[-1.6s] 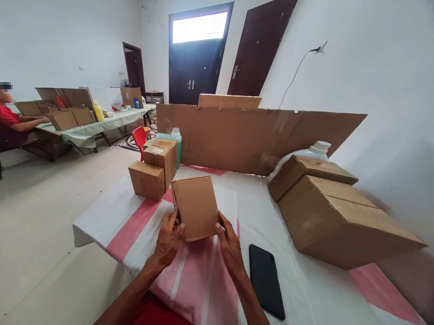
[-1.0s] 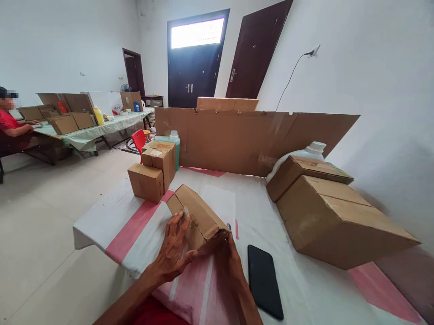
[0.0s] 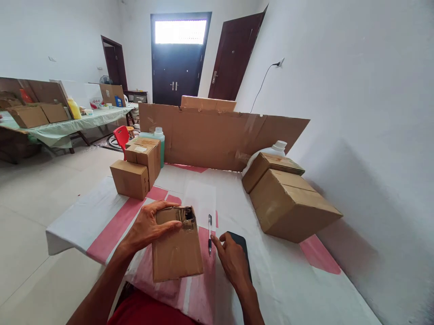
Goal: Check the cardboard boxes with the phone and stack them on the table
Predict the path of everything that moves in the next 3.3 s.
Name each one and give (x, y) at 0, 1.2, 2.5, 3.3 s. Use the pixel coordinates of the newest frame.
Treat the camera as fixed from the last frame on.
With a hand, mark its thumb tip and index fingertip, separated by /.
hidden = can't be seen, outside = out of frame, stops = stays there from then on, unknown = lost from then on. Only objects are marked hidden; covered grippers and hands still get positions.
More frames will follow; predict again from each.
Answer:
taped cardboard box with a damaged corner: (176, 246) (174, 246) (174, 244) (173, 258)
black smartphone: (240, 250) hidden (236, 253) (229, 268)
clear and black pen: (210, 234) (214, 219) (204, 239) (204, 239)
left hand: (180, 222)/(179, 208) (183, 229)/(182, 208) (182, 224)/(179, 208) (181, 239)/(180, 217)
right hand: (213, 235)/(215, 244) (192, 216)/(191, 219) (231, 261)/(243, 264) (261, 258)/(212, 250)

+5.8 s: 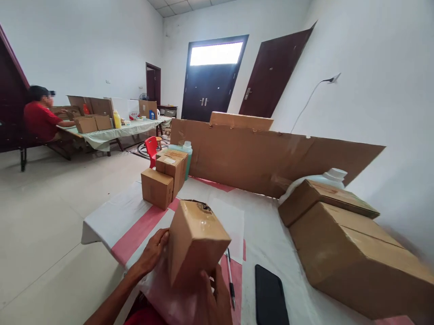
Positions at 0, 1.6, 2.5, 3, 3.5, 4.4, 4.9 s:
taped cardboard box with a damaged corner: (196, 242) (145, 195) stops
long taped cardboard box with a damaged corner: (376, 275) (376, 275) (190, 228) (200, 224) (205, 226) (195, 201) (196, 249)
left hand: (169, 232)/(177, 234) (309, 266)/(294, 236) (166, 214)/(174, 212) (188, 271)/(185, 240) (210, 258)/(206, 221) (186, 183)/(188, 180) (194, 206)/(196, 200)
right hand: (202, 267)/(209, 252) (417, 298)/(427, 301) (191, 276)/(196, 256) unknown

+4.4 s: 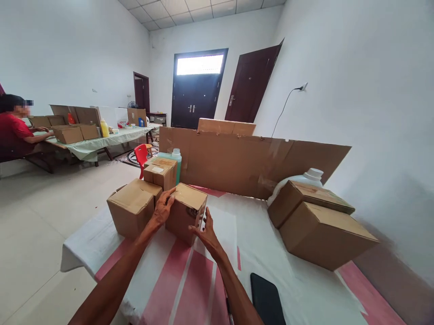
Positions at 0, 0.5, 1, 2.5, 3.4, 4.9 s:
long taped cardboard box with a damaged corner: (185, 212) (187, 267) (193, 304) (197, 286) (194, 309) (194, 311)
clear and black pen: (231, 294) (231, 294) (231, 294) (231, 294) (226, 280) (258, 319)
left hand: (175, 194)/(178, 190) (183, 219)/(186, 212) (203, 254)/(198, 245) (208, 242)/(197, 231) (201, 261)/(196, 248) (208, 276)/(201, 249)
right hand: (190, 224)/(205, 205) (200, 260)/(201, 239) (223, 263)/(219, 244) outside (231, 278)/(234, 285) (228, 288)/(224, 277)

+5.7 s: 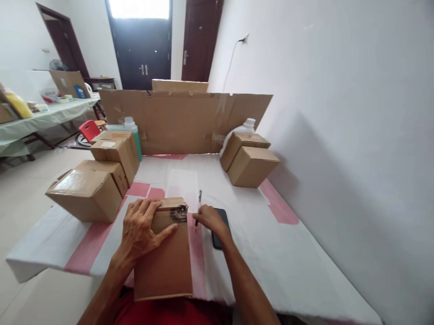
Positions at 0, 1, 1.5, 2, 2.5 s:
long taped cardboard box with a damaged corner: (163, 251) (161, 258) (147, 272) (149, 270) (159, 263)
black smartphone: (221, 226) (222, 231) (184, 251) (184, 244) (196, 238)
clear and black pen: (199, 209) (190, 223) hidden hidden hidden
left hand: (173, 221)/(163, 206) (172, 226)/(163, 209) (164, 227)/(162, 214) (165, 226)/(162, 213) (171, 225)/(162, 209)
right hand: (193, 210)/(196, 211) (215, 231)/(215, 230) (198, 231)/(166, 243) (196, 229)/(169, 235) (211, 227)/(185, 229)

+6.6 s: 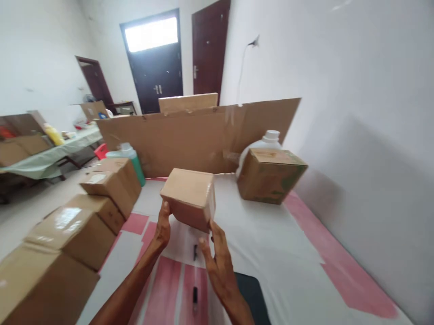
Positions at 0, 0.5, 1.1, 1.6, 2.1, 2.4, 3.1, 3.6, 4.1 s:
small cardboard box with a corner hole: (189, 198) (148, 228) (145, 240) (142, 249) (129, 281) (139, 285) (133, 324) outside outside
clear and black pen: (195, 278) (195, 278) (195, 278) (195, 278) (195, 278) (201, 279) (219, 281) (243, 283) (220, 300)
left hand: (166, 203)/(171, 194) (127, 256)/(131, 237) (151, 300)/(137, 264) (117, 276)/(124, 240) (87, 267)/(105, 230) (122, 261)/(130, 240) (122, 296)/(131, 259) (133, 320)/(133, 262) outside/(133, 267)
right hand: (202, 242)/(209, 222) (158, 263)/(170, 241) (166, 253)/(167, 244) (171, 267)/(176, 245) (146, 299)/(165, 279) (152, 320)/(166, 318) (187, 284)/(195, 296) (177, 292)/(180, 285) (146, 312)/(147, 313)

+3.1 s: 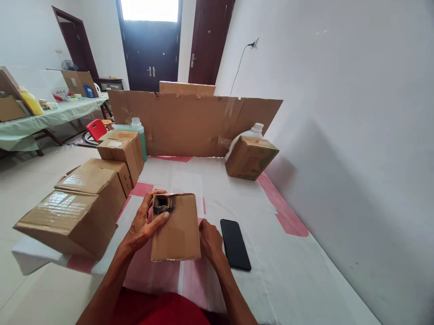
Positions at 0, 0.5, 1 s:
clear and black pen: (222, 216) (243, 204) (229, 214)
left hand: (168, 211)/(165, 195) (177, 224)/(168, 197) (178, 227)/(170, 199)
right hand: (194, 224)/(200, 230) (212, 200)/(212, 199) (195, 209)/(193, 211)

